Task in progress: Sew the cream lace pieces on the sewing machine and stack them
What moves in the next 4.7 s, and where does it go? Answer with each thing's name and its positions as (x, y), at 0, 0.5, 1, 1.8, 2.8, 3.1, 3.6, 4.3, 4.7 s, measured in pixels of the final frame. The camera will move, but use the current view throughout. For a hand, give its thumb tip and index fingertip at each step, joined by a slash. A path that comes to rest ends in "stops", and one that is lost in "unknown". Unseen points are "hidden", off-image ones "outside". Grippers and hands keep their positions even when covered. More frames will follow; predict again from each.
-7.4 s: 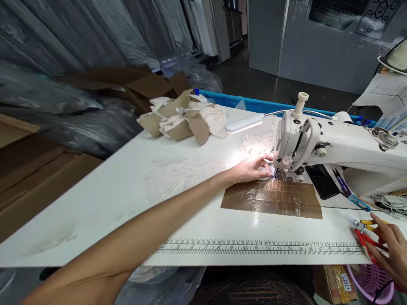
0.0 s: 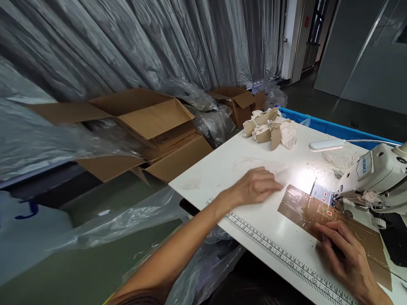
cream lace piece: (267, 186) (302, 246) (268, 177) (292, 255) (322, 216) (313, 219) (311, 214) (311, 211) (308, 211)
left hand: (277, 187)/(280, 191) (306, 229)/(305, 233) (265, 160)/(263, 163) (302, 237)/(308, 242) (323, 226)/(318, 210) (315, 214)/(314, 195) (314, 209)/(311, 191) (313, 205)/(312, 193) (310, 204)/(311, 189)
right hand: (325, 238)/(314, 225) (316, 253)/(313, 262) (284, 170)/(281, 170) (320, 260)/(313, 261) (331, 215)/(333, 213) (334, 217)/(327, 209) (330, 221)/(324, 210) (337, 219)/(329, 204) (330, 222)/(321, 207)

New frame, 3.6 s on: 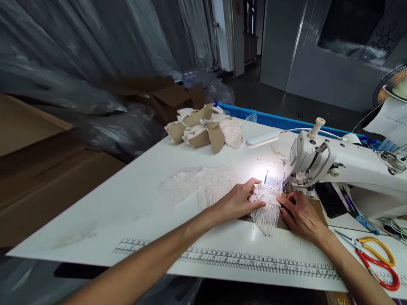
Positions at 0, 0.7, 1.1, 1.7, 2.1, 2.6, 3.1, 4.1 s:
left hand: (265, 203)/(262, 186) (264, 199)/(264, 187) (262, 199)/(262, 184) (264, 206)/(263, 183) (263, 206)/(263, 183) (266, 201)/(263, 184) (266, 203)/(264, 186) (261, 190)/(260, 181)
right hand: (282, 207)/(277, 199) (288, 203)/(281, 192) (283, 208)/(275, 197) (285, 211)/(275, 201) (285, 211)/(275, 200) (288, 209)/(278, 196) (285, 215)/(274, 208) (286, 214)/(274, 208)

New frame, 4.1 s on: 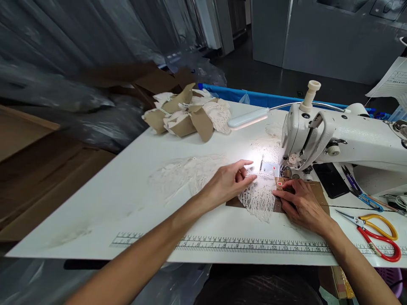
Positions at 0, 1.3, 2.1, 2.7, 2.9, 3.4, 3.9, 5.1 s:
cream lace piece: (259, 195) (269, 190) (272, 187) (272, 183) (271, 180) stops
left hand: (255, 177)/(255, 167) (276, 191)/(276, 179) (279, 192)/(278, 178) (277, 193)/(275, 186) (276, 193)/(276, 184) (279, 186)/(277, 175) (271, 161)/(268, 161) (276, 184)/(273, 189)
right hand: (284, 199)/(271, 193) (284, 197)/(274, 189) (284, 194)/(278, 188) (284, 195)/(278, 187) (284, 193)/(278, 184) (283, 190)/(278, 179) (287, 191)/(281, 180) (280, 200)/(279, 189)

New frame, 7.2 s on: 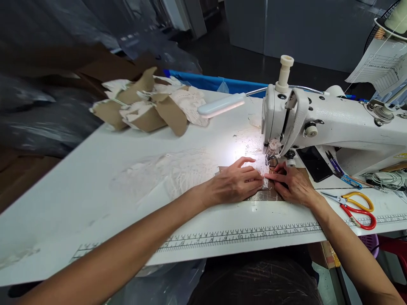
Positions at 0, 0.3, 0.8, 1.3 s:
cream lace piece: (257, 167) (254, 158) stops
left hand: (261, 184)/(262, 187) (258, 189)/(257, 187) (255, 188)/(259, 179) (256, 186)/(261, 173)

